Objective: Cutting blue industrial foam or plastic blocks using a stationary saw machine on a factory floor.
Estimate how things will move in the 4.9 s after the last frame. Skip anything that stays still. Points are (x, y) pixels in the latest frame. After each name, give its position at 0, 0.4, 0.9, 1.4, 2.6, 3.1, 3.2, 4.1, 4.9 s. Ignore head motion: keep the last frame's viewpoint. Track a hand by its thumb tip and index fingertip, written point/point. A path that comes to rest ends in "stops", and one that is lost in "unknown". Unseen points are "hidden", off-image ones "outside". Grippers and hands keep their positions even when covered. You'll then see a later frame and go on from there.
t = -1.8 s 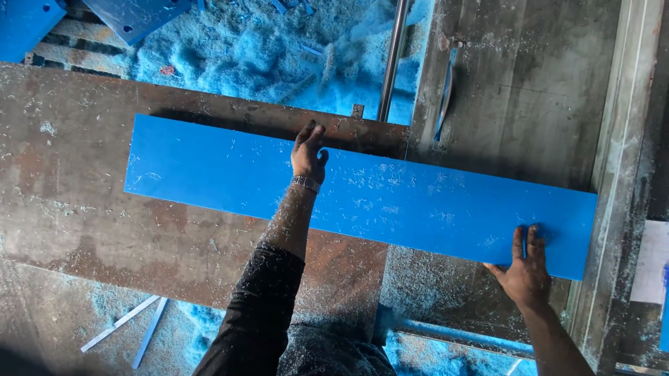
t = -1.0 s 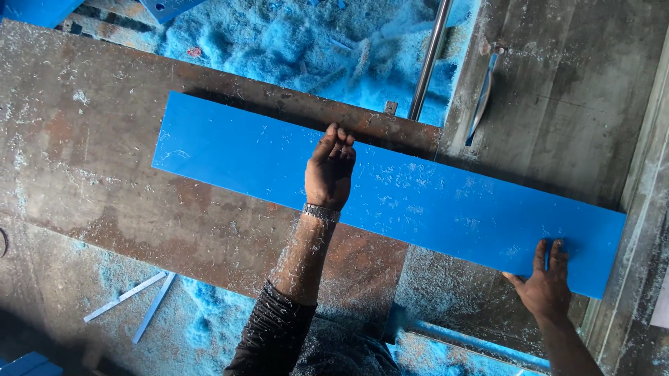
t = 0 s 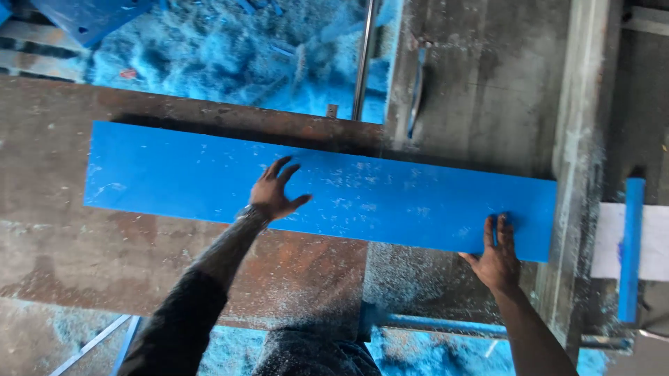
long blue plastic board: (319, 191) (313, 196) (321, 192) (327, 184) (329, 167) (330, 164) (333, 162) (349, 151) (343, 128)
rusty metal sliding saw table: (167, 225) (167, 225) (167, 225) (183, 205) (189, 189) (190, 186) (194, 183) (216, 168) (230, 154)
left hand: (308, 197)/(299, 164) (280, 239)/(280, 192) (288, 237)/(288, 187) (292, 227)/(292, 179) (296, 211)/(295, 163) (294, 207)/(294, 158) (295, 206)/(295, 158) (295, 196)/(296, 144) (301, 171)/(297, 124)
right hand: (461, 253)/(489, 220) (459, 253)/(485, 216) (460, 252)/(484, 215) (466, 242)/(491, 206) (472, 228)/(495, 191) (473, 224)/(495, 187) (474, 223)/(497, 186) (476, 210)/(500, 169) (470, 184)/(498, 145)

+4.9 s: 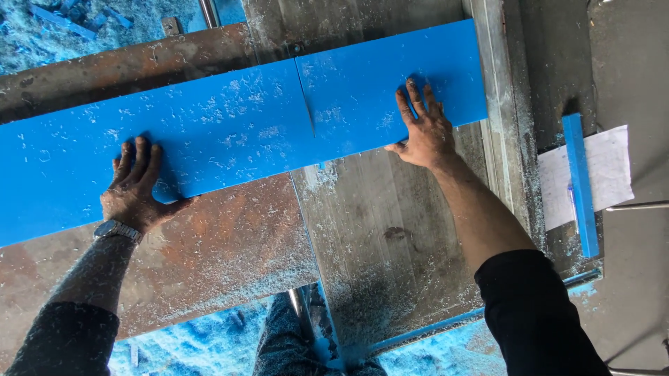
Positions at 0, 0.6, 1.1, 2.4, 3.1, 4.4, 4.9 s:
long blue plastic board: (214, 134) (135, 115) (111, 183) (284, 266) (308, 258) (333, 239) (329, 247)
short blue plastic block: (392, 89) (382, 54) (366, 30) hidden hidden hidden hidden
rusty metal sliding saw table: (120, 198) (106, 166) (86, 185) (50, 348) (138, 341) stops
left hand: (190, 198)/(158, 149) (184, 170)/(150, 115) (154, 234)/(124, 184) (345, 307)/(328, 268) (180, 307)/(144, 312) (197, 296)/(159, 300) (253, 319)/(228, 278)
right hand: (386, 144)/(398, 94) (381, 115)/(387, 55) (395, 84)/(410, 49) (430, 280)/(451, 260) (460, 259)/(445, 265) (476, 234)/(461, 252) (421, 279)/(436, 234)

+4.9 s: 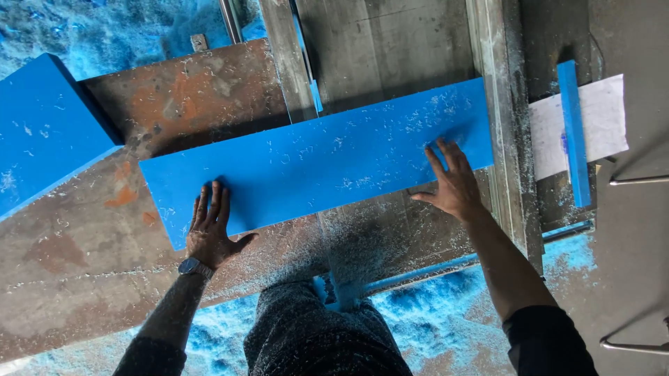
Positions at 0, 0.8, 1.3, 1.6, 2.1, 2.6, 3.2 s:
long blue plastic board: (322, 164) (321, 160) (317, 156) (321, 151) (322, 145) (321, 137) (319, 126)
rusty metal sliding saw table: (136, 198) (159, 182) (170, 179) (149, 178) (139, 175) (136, 168) (145, 150)
left hand: (253, 232)/(228, 189) (250, 228)/(231, 182) (249, 226)/(230, 179) (248, 220)/(228, 173) (248, 215)/(226, 167) (247, 211)/(222, 160) (243, 202)/(220, 150)
right hand: (412, 197)/(427, 150) (410, 183)/(420, 140) (410, 179)/(420, 136) (409, 176)/(419, 132) (407, 170)/(418, 127) (408, 164)/(418, 119) (409, 154)/(418, 108)

